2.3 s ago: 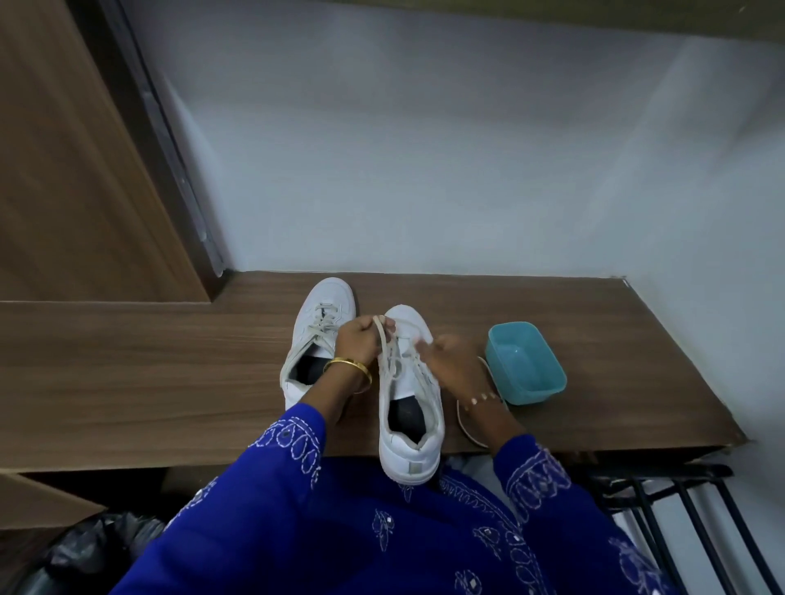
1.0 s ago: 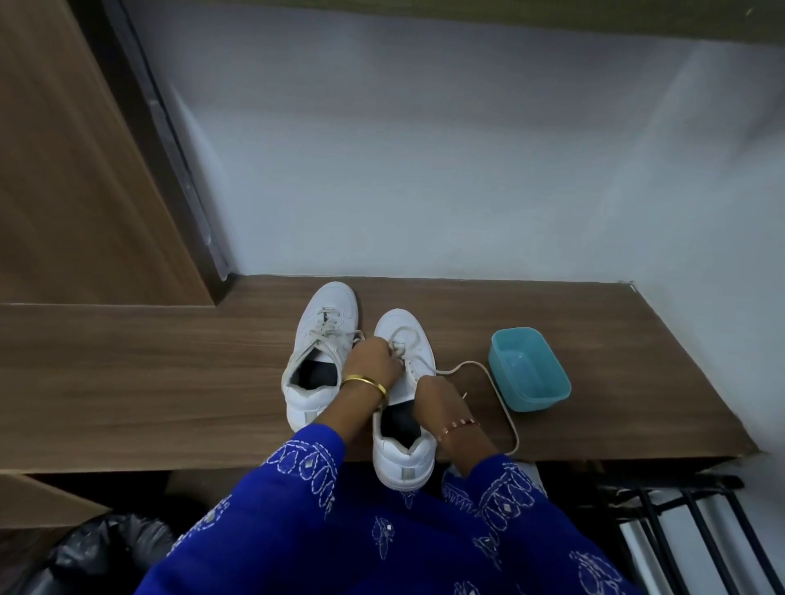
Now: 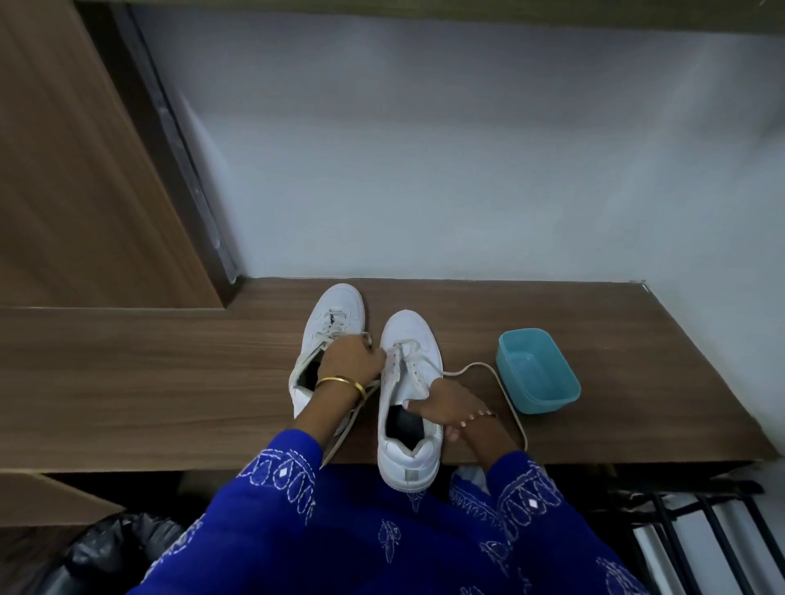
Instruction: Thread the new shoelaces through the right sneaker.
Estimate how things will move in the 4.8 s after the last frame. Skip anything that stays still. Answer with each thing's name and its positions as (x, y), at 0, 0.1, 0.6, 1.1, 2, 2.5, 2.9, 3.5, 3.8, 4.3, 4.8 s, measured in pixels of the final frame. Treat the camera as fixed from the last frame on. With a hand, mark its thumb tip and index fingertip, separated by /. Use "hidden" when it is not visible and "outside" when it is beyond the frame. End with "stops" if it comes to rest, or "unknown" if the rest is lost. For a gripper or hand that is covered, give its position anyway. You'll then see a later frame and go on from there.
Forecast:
off-white shoelace: (405, 356) (403, 354) (408, 353) (405, 353) (434, 319) (434, 301) (407, 336) (421, 354) (415, 353) (401, 349) (399, 348)
left hand: (377, 349)/(373, 363) (376, 353)/(361, 351) (390, 346)/(391, 345) (384, 352)/(378, 364) (398, 333)/(400, 323) (430, 333)/(447, 347) (402, 288)/(423, 295) (396, 352)/(398, 372) (408, 369)/(400, 376) (386, 364)/(393, 369) (383, 362)/(390, 375)
right hand: (405, 401)/(427, 416) (413, 398)/(438, 407) (418, 362)/(419, 337) (419, 368)/(417, 370) (449, 278)/(444, 298) (462, 249)/(448, 256) (419, 361)/(417, 369) (450, 339)/(440, 342) (438, 351)/(428, 351) (405, 354)/(416, 364) (403, 350)/(414, 361)

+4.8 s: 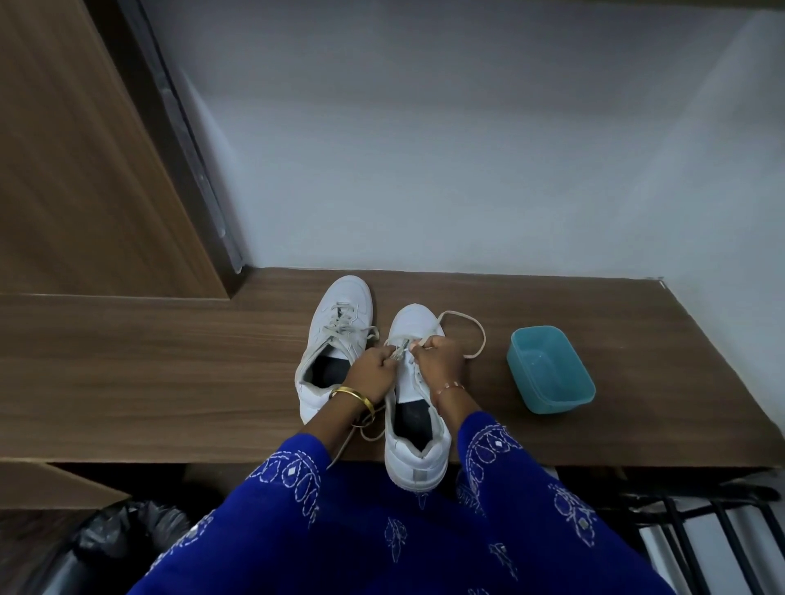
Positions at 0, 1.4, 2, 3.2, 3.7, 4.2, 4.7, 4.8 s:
off-white shoelace: (408, 345) (394, 347) (403, 352) (378, 412) (367, 380) (376, 422) stops
left hand: (392, 359)/(398, 372) (337, 303)/(346, 295) (385, 354)/(386, 358) (387, 353)/(382, 365) (352, 315)/(362, 324) (388, 358)/(387, 346) (383, 352)/(380, 355) (386, 347)/(381, 357)
right hand: (412, 347)/(424, 358) (414, 374)/(417, 380) (421, 387)/(428, 386) (418, 384)/(430, 390) stops

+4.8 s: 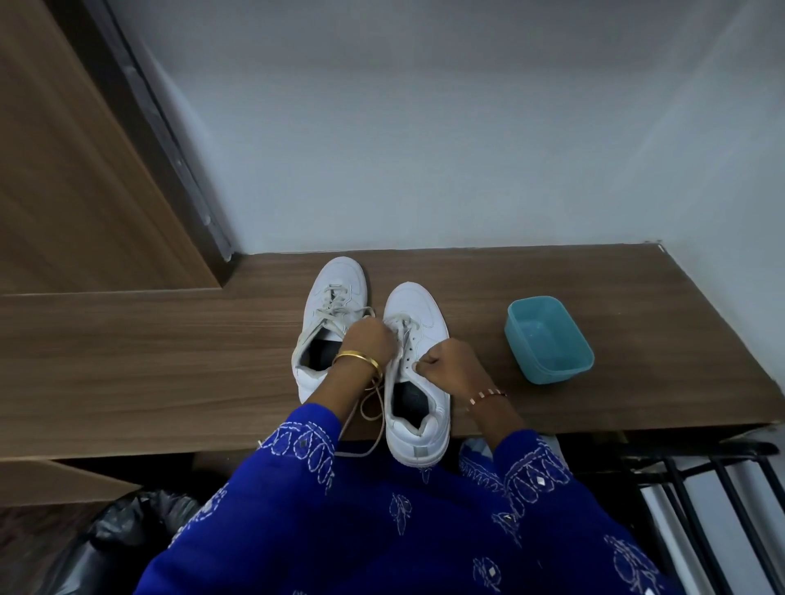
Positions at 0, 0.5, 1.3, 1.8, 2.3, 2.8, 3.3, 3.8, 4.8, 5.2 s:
off-white shoelace: (374, 400) (374, 400) (390, 292) (402, 294) (367, 300) (400, 326) (381, 317) (415, 319) (406, 322) (395, 333)
left hand: (381, 326)/(377, 337) (392, 325)/(395, 319) (353, 230)/(372, 232) (407, 212)/(429, 232) (321, 210)/(330, 234) (409, 299)/(419, 313) (345, 290)/(345, 271) (417, 308)/(423, 295) (401, 310)/(396, 328) (381, 337)/(392, 336)
right hand: (416, 361)/(430, 370) (418, 380)/(425, 364) (440, 368)/(439, 371) (410, 273)/(394, 264) (464, 251)/(462, 273) (425, 266)/(423, 291) (448, 294)/(440, 292) (440, 302)/(426, 295) (432, 305)/(434, 310) (418, 348)/(424, 342)

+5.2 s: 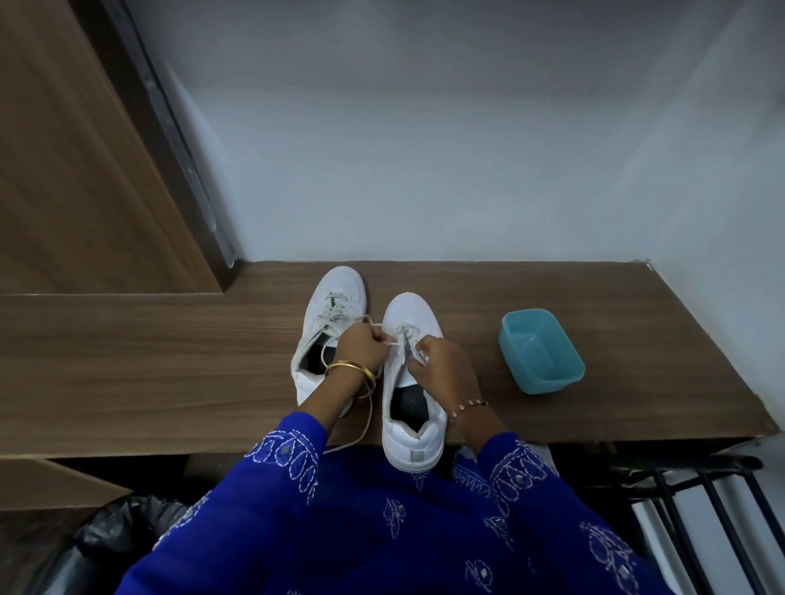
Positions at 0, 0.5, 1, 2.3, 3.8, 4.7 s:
off-white shoelace: (392, 340) (406, 338) (414, 343) (359, 346) (357, 339) (439, 332)
left hand: (380, 344)/(390, 343) (401, 332)/(399, 344) (410, 343)/(405, 351) (411, 332)/(414, 340) (404, 338)/(404, 355) (422, 374)/(404, 376)
right hand: (415, 355)/(421, 349) (432, 357)/(428, 350) (439, 359)/(434, 358) (437, 359)/(432, 352) (428, 356)/(424, 360) (524, 279)/(521, 281)

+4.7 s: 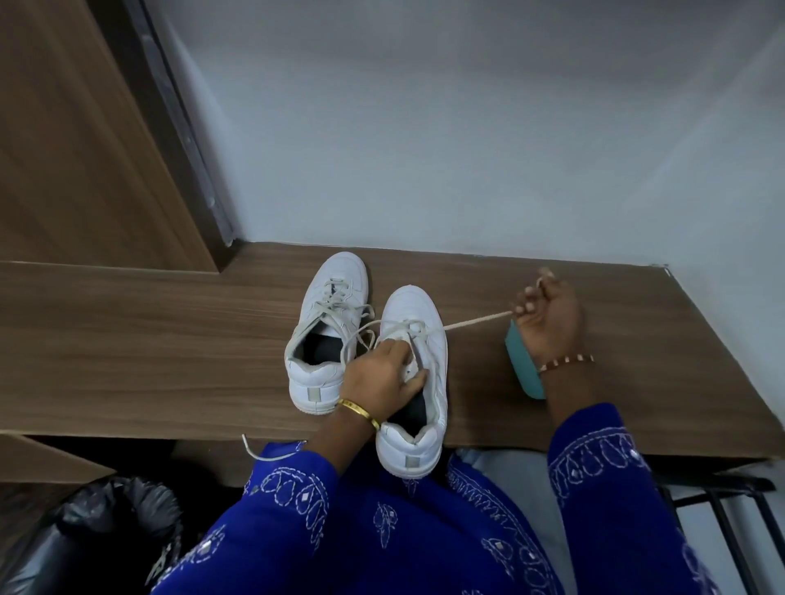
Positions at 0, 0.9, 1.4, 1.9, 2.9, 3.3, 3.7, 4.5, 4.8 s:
off-white shoelace: (444, 328) (441, 325) (441, 327) (429, 338) (439, 344) (413, 332) (400, 334) (402, 342) (401, 342)
left hand: (424, 371)/(404, 372) (416, 367)/(396, 340) (410, 364)/(395, 338) (407, 364)/(393, 340) (397, 358)/(391, 338) (396, 347)/(389, 348) (379, 347)/(384, 339) (405, 355)/(401, 347) (385, 329)/(393, 352)
right hand: (540, 276)/(537, 278) (495, 308)/(509, 285) (487, 313)/(478, 323) (439, 338)/(437, 340) (455, 349)/(453, 351) (435, 336)/(416, 324) (420, 351)/(408, 352) (419, 353)/(411, 350) (410, 348)/(407, 345)

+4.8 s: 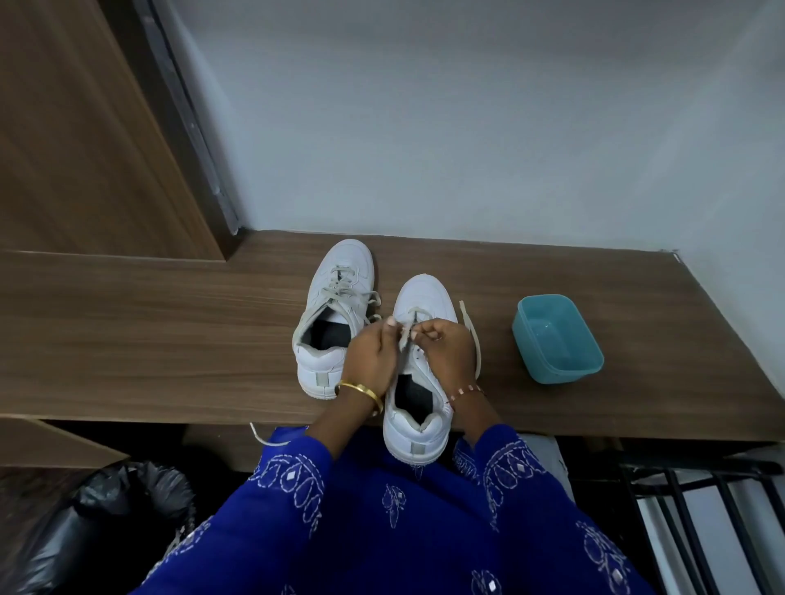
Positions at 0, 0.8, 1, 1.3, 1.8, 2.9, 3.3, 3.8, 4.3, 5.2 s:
off-white shoelace: (408, 328) (378, 310) (363, 316) (406, 325) (375, 331) (371, 340) (376, 400) (374, 395) (376, 399) (421, 328)
left hand: (393, 314)/(400, 338) (330, 272)/(343, 273) (284, 247)/(300, 240) (393, 328)/(394, 329) (345, 276)/(354, 287) (346, 293)/(365, 304) (397, 329)/(394, 327) (388, 334)/(386, 340) (392, 339)/(388, 350) (415, 338)/(408, 335)
right hand: (417, 333)/(414, 331) (412, 340)/(432, 348) (410, 341)/(431, 342) (412, 341)/(434, 343) (419, 341)/(434, 348) (431, 354)/(449, 368) (432, 355)/(448, 369) (452, 353)/(454, 367) (467, 357)/(471, 373) (468, 348)/(467, 363)

